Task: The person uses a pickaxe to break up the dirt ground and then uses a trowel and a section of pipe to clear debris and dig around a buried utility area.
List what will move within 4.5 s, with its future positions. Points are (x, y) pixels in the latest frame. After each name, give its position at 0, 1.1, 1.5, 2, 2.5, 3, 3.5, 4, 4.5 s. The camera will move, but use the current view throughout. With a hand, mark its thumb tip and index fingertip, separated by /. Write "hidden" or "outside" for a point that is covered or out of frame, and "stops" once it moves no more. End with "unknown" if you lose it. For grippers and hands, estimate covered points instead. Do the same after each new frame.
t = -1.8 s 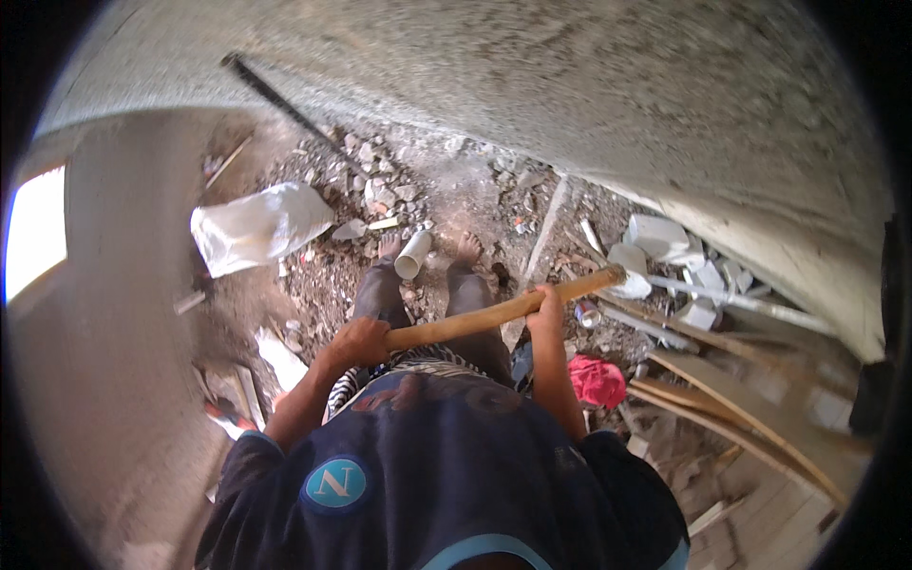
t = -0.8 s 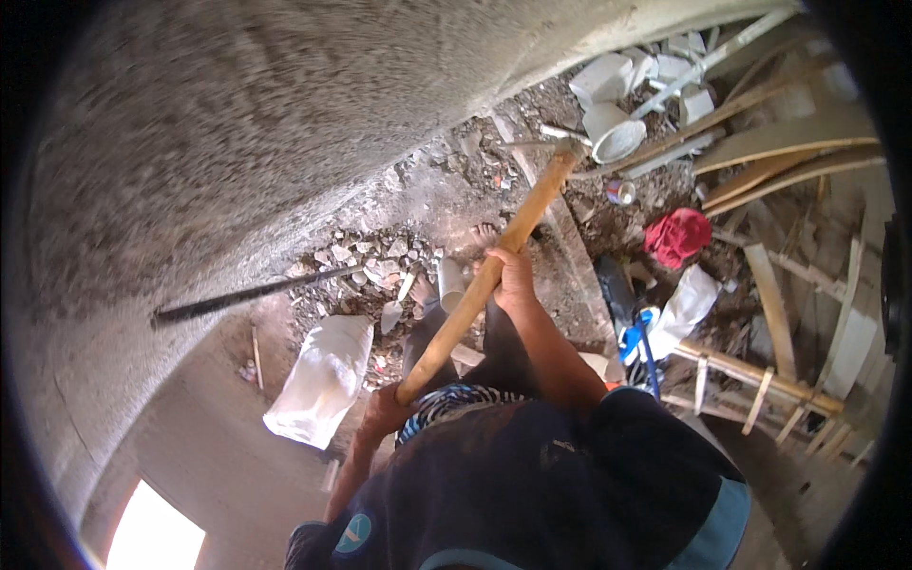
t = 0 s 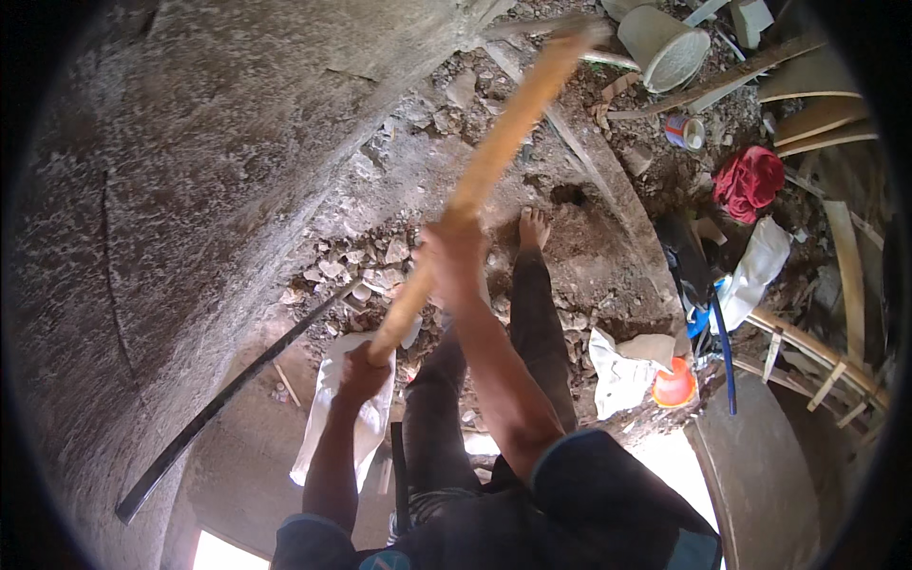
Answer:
wooden-handled pickaxe: (482, 174) (442, 172) (437, 154) (656, 210) (482, 203) (485, 167) (433, 145) (470, 170) (677, 188)
left hand: (388, 357)/(380, 347) (387, 353)/(380, 344) (396, 348)/(380, 332) (470, 346)/(456, 328) (417, 401)/(410, 390) (419, 331)/(413, 322) (399, 339)/(378, 323) (468, 357)/(442, 327) (471, 270)/(464, 254)
right hand: (424, 226)/(441, 221) (412, 208)/(421, 205) (418, 143)/(420, 146) (582, 225)/(582, 225) (454, 233)/(459, 226) (459, 198)/(467, 191) (411, 151)/(418, 147) (454, 176)/(459, 172) (659, 163)/(642, 166)

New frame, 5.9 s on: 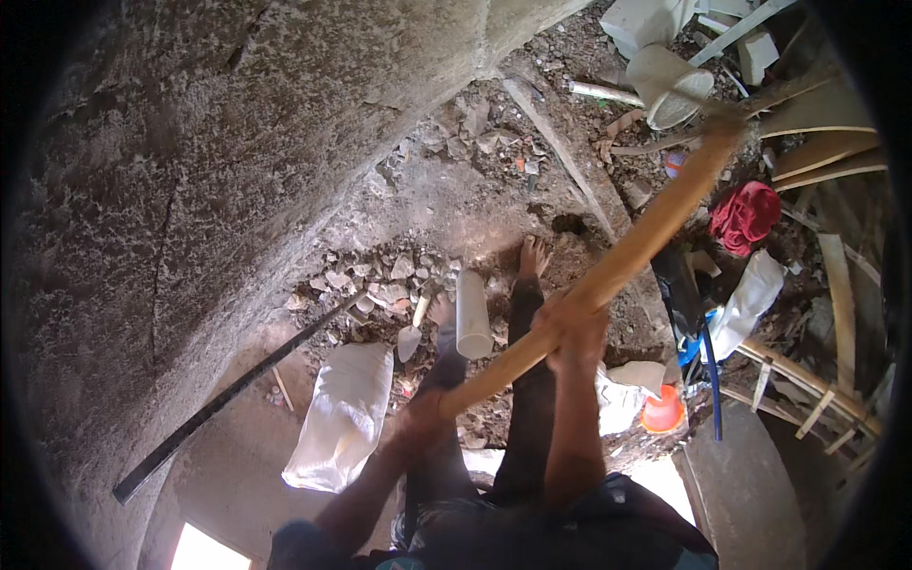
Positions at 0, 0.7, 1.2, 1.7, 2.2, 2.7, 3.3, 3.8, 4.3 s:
wooden-handled pickaxe: (621, 262) (635, 255) (470, 267) (468, 225) (504, 208) (634, 228) (640, 236) (611, 260) (464, 292)
left hand: (452, 411)/(441, 394) (458, 374)/(450, 366) (394, 454)/(384, 452) (376, 384)/(373, 381) (407, 351)/(397, 343) (440, 336)/(430, 328) (431, 334)/(427, 327) (436, 417)/(427, 412) (395, 469)/(387, 468)
right hand: (556, 299)/(566, 289) (581, 268)/(574, 263) (427, 328)/(433, 317) (441, 243)/(446, 240) (468, 222)/(471, 223) (569, 229)/(564, 233) (558, 241)/(567, 234) (533, 303)/(537, 297) (428, 345)/(436, 334)

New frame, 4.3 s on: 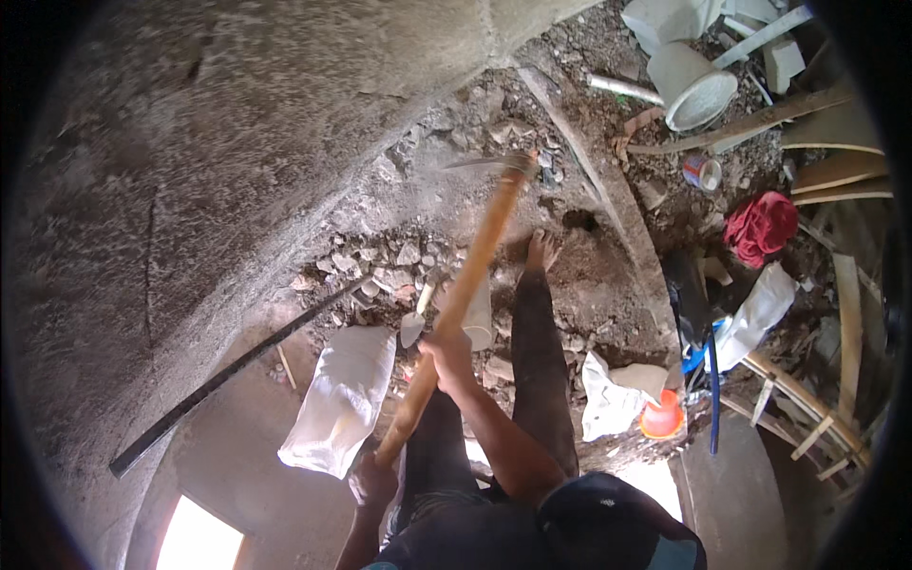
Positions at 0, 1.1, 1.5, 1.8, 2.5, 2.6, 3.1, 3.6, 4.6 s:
wooden-handled pickaxe: (467, 282) (471, 220) (556, 209) (410, 283) (451, 279) (504, 258) (491, 243) (437, 259) (556, 217)
left hand: (387, 456)/(379, 454) (382, 365)/(375, 365) (395, 353)/(390, 351) (380, 457)/(372, 450) (376, 442)/(371, 441) (390, 417)/(386, 417) (405, 411)/(396, 412) (369, 431)/(362, 428) (407, 351)/(400, 346)
right hand: (426, 335)/(435, 324) (444, 235)/(451, 228) (490, 235)/(490, 238) (383, 341)/(391, 333) (410, 328)/(420, 317) (442, 311)/(451, 303) (444, 290)/(455, 281) (406, 305)/(412, 298) (486, 240)/(488, 241)

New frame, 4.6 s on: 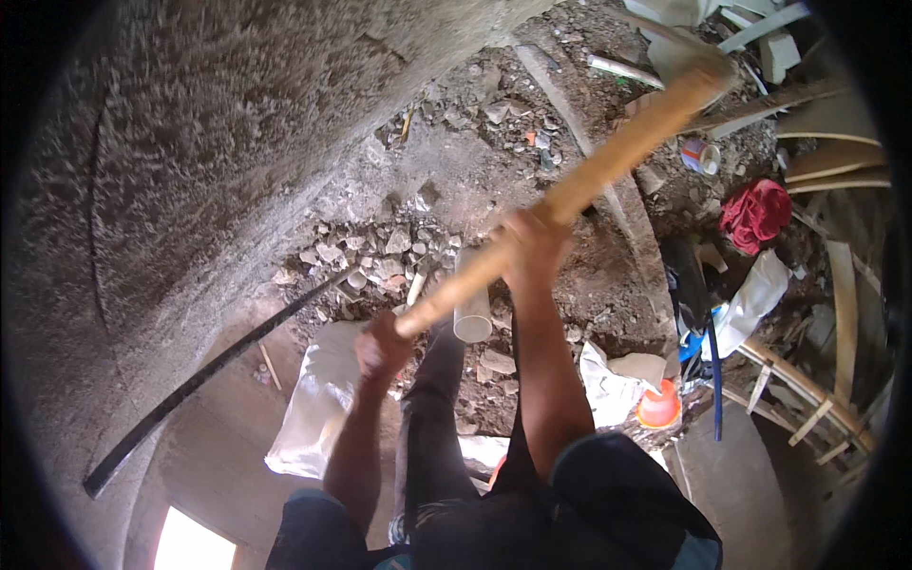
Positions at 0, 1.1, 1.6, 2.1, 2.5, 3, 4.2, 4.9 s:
wooden-handled pickaxe: (564, 199) (536, 199) (508, 237) (475, 232) (502, 256) (451, 252) (455, 234) (516, 235)
left hand: (401, 343)/(393, 337) (426, 393)/(417, 387) (469, 425)/(459, 418) (419, 403)/(410, 397) (405, 421)/(398, 422) (387, 418)/(382, 417) (394, 411)/(388, 408) (396, 393)/(389, 395)
right hand: (492, 220)/(494, 221) (473, 267)/(487, 261) (481, 268)/(490, 257) (453, 248)/(459, 247) (460, 286)/(470, 278) (425, 270)/(432, 265) (430, 257)/(437, 252) (473, 265)/(481, 261)

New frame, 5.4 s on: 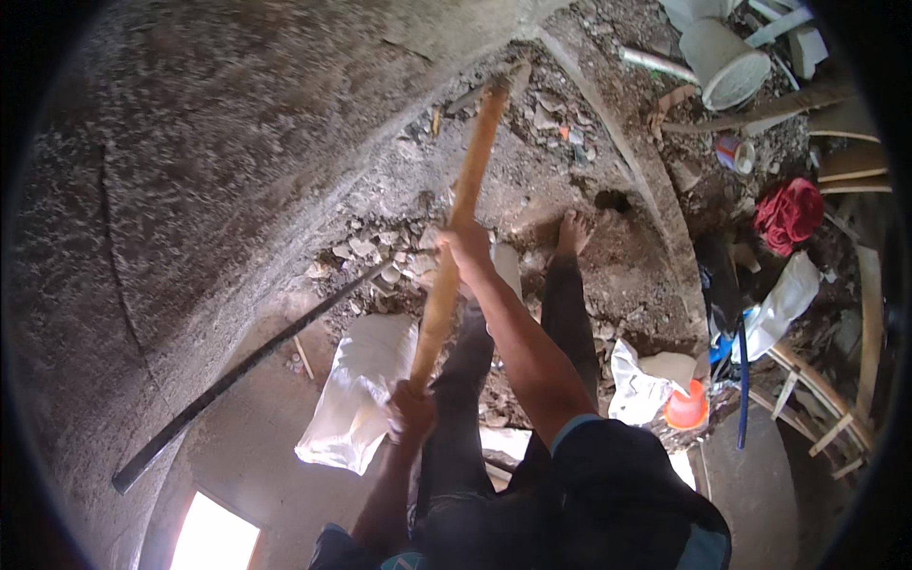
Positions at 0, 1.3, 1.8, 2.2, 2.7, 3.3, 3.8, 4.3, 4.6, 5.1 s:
wooden-handled pickaxe: (460, 225) (562, 225) (507, 242) (423, 268) (431, 255) (436, 254) (441, 303) (435, 308) (412, 332) (465, 298)
left hand: (423, 394)/(413, 390) (440, 369)/(429, 366) (421, 406)/(413, 400) (391, 417)/(382, 413) (393, 391)/(387, 387) (404, 403)/(397, 400) (427, 455)/(417, 453) (431, 444)/(421, 440) (434, 475)/(423, 473) (435, 435)/(426, 428)
right hand: (439, 237)/(444, 233) (483, 269)/(491, 267) (450, 298)/(464, 285) (397, 305)/(409, 299) (411, 278)/(420, 273) (411, 287)/(419, 282) (418, 353)/(425, 348) (419, 328)/(423, 326) (406, 369)/(415, 363) (447, 301)/(454, 301)

